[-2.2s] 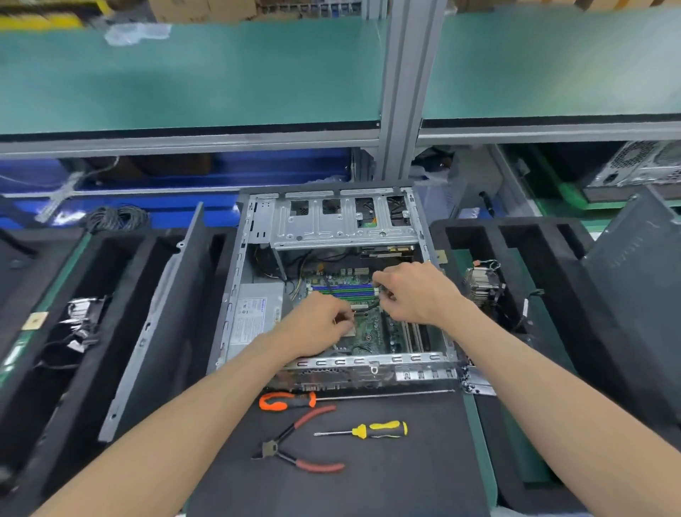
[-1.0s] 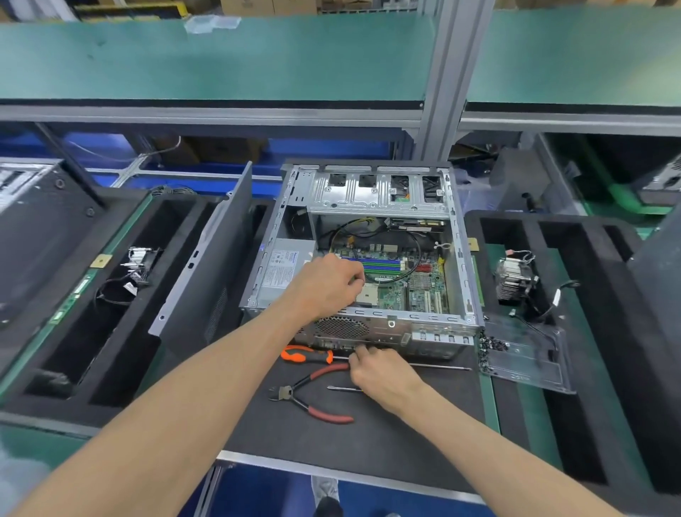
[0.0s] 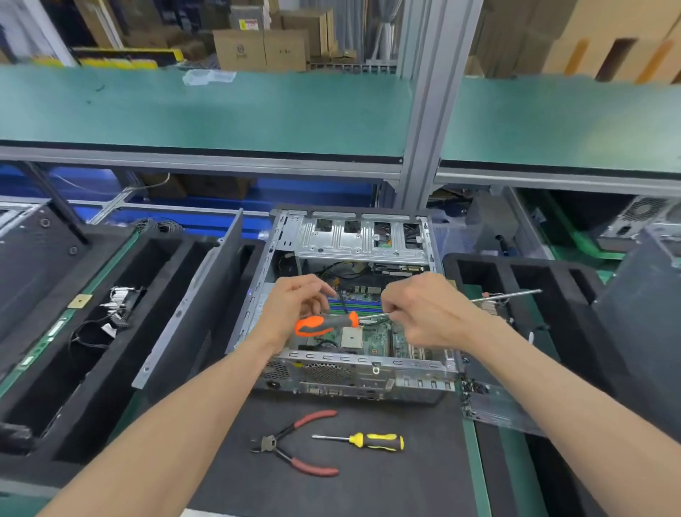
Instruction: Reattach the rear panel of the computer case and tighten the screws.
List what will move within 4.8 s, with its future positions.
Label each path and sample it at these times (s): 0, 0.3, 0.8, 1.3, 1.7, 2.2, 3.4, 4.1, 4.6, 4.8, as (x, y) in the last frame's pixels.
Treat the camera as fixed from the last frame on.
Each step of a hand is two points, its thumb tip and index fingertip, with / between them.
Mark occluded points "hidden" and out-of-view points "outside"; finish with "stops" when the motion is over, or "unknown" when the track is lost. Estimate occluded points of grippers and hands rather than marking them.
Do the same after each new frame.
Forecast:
long orange-handled screwdriver: (358, 320) (334, 260) (334, 178) (361, 204) (362, 213) (340, 221) (316, 237) (310, 238) (316, 236) (321, 237)
left hand: (320, 287)/(333, 297) (286, 251)/(305, 262) (321, 282)/(326, 276) (301, 277)/(310, 279) (305, 297)/(308, 296) (305, 285)/(316, 287) (320, 283)/(311, 283) (320, 285)/(316, 290) stops
right hand: (400, 312)/(398, 313) (370, 262)/(368, 263) (343, 209)/(343, 216) (352, 220)/(345, 224) (354, 226)/(348, 230) (333, 234)/(328, 237) (311, 251)/(315, 255) (296, 204)/(293, 200) (316, 210)/(305, 214) (297, 191)/(316, 195)

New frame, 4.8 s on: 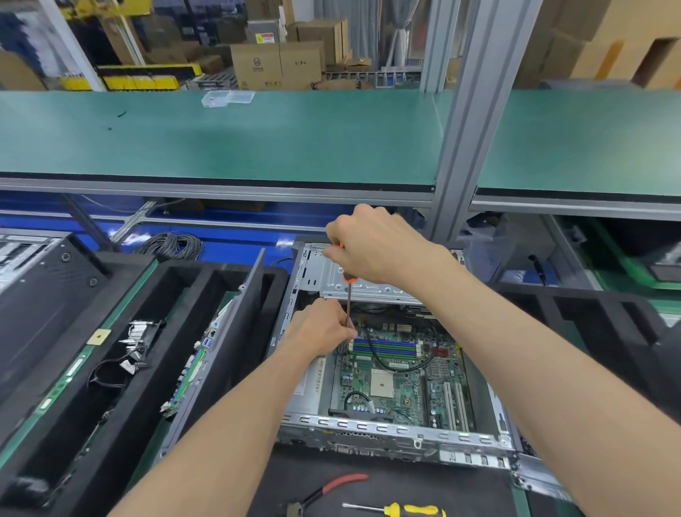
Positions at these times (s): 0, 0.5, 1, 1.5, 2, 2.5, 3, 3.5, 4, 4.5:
right hand: (328, 242)/(349, 246) (332, 252)/(338, 252) (342, 259)/(333, 259) (350, 260)/(336, 261) (353, 265)/(332, 268) (348, 270)/(326, 269) (348, 271)/(330, 272) (346, 270)/(335, 267) (330, 261)/(344, 252) (323, 246)/(343, 242)

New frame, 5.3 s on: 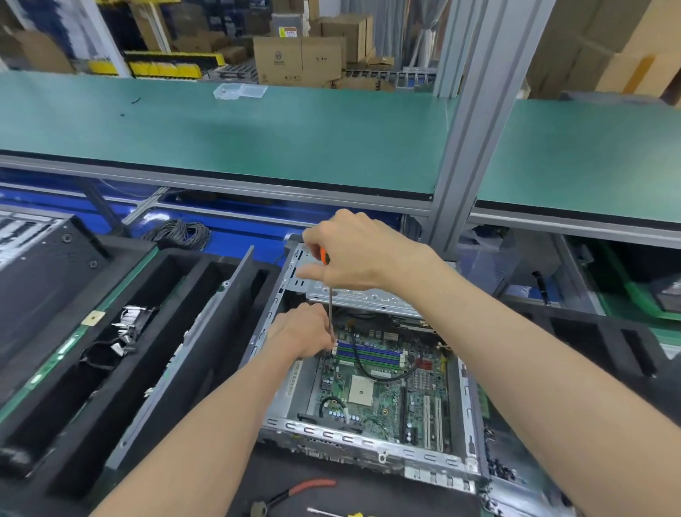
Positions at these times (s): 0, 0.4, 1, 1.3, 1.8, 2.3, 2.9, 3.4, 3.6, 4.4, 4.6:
left hand: (333, 342)/(326, 334) (323, 344)/(326, 340) (318, 355)/(319, 352) (317, 355)/(320, 355) (317, 352)/(320, 353) (322, 347)/(323, 352) (320, 348)/(321, 353) (324, 350)/(327, 351) (327, 348)/(328, 350) unknown
right hand: (308, 264)/(326, 257) (312, 258)/(329, 256) (334, 253)/(336, 257) (323, 258)/(344, 249) (324, 254)/(332, 252) (342, 265)/(324, 261) (327, 271)/(325, 266) (325, 259)/(336, 252) (329, 258)/(335, 251) (330, 258)/(338, 255) (337, 260)/(335, 256)

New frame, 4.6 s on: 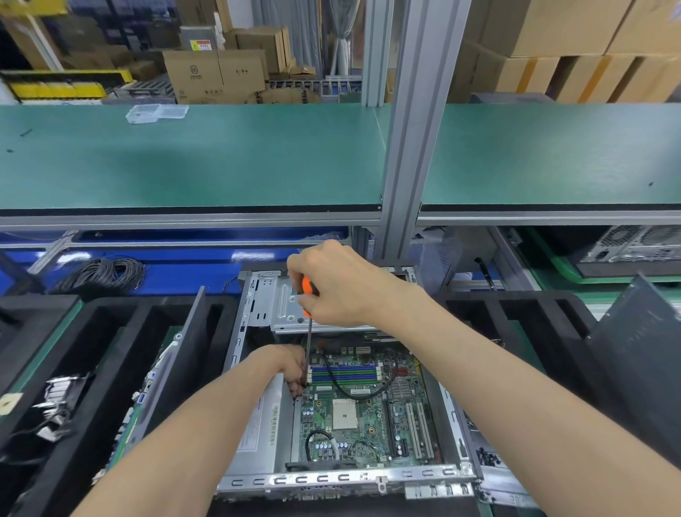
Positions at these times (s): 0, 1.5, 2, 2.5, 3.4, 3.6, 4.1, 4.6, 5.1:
long orange-handled screwdriver: (310, 319) (307, 325) (310, 328) (310, 323) (310, 322) (311, 323) (321, 323) (334, 321) (335, 318)
left hand: (297, 385)/(293, 383) (294, 387)/(296, 382) (298, 386)/(296, 382) (293, 386)/(296, 379) (299, 384)/(298, 378) (295, 384)/(293, 380) (301, 381)/(298, 377) (310, 390)/(298, 371) (303, 388)/(305, 376)
right hand: (303, 292)/(300, 288) (312, 310)/(291, 306) (301, 302)/(300, 291) (316, 307)/(304, 306) (317, 308)/(307, 307) (302, 296)/(302, 293) (330, 306)/(315, 302) (344, 306)/(329, 298) (346, 300)/(329, 292)

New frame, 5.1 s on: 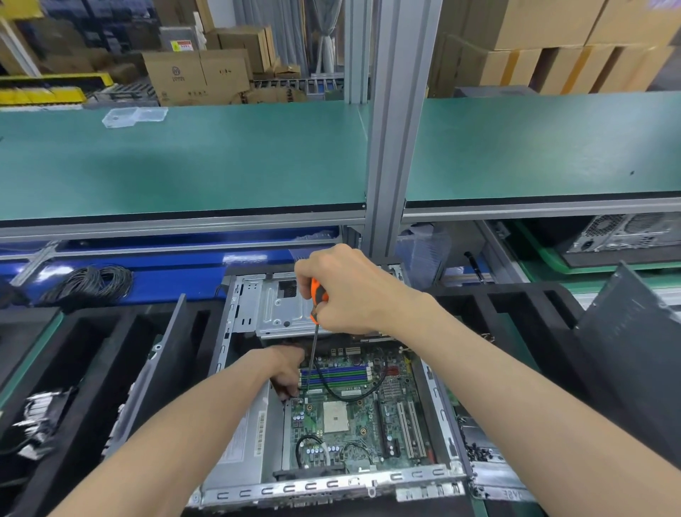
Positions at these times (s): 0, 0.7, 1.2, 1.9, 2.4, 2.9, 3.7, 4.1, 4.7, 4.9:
long orange-handled screwdriver: (317, 322) (364, 313) (386, 320) (387, 323) (386, 321) (386, 320) (386, 322) (387, 320) (391, 322) (394, 320)
left hand: (293, 392)/(294, 380) (335, 356)/(326, 354) (379, 361)/(381, 353) (388, 358)/(390, 353) (385, 358)/(387, 352) (384, 358)/(387, 354) (382, 364)/(385, 362) stops
right hand: (327, 303)/(310, 296) (373, 290)/(360, 283) (393, 291)/(379, 284) (400, 293)/(390, 283) (398, 294)/(388, 282) (371, 282)/(389, 273) (397, 308)/(386, 308) (393, 297)/(389, 302) (412, 302)/(394, 316) (371, 287)/(403, 277)

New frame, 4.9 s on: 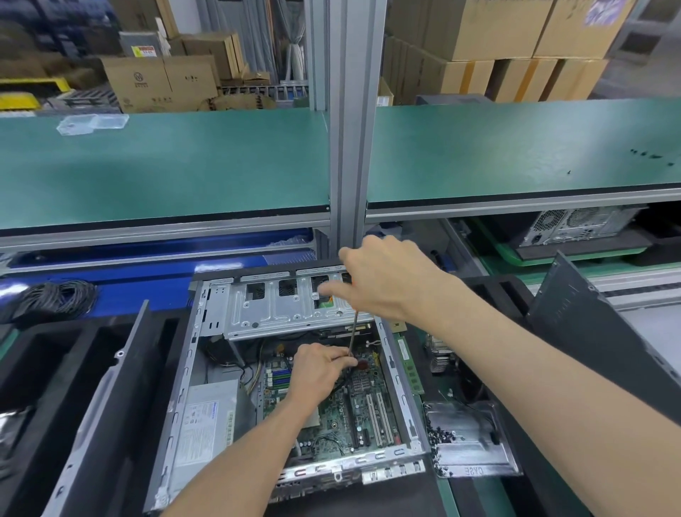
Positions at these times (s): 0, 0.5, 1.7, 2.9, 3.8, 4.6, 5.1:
left hand: (353, 358)/(352, 355) (354, 359)/(351, 355) (354, 363)/(348, 359) (334, 372)/(342, 368) (344, 375)/(339, 365) (344, 373)/(335, 361) (345, 373)/(336, 359)
right hand: (329, 282)/(358, 271) (333, 270)/(366, 269) (351, 288)/(347, 294) (343, 300)/(344, 289) (355, 297)/(334, 299) (348, 256)/(366, 259) (341, 268)/(369, 262)

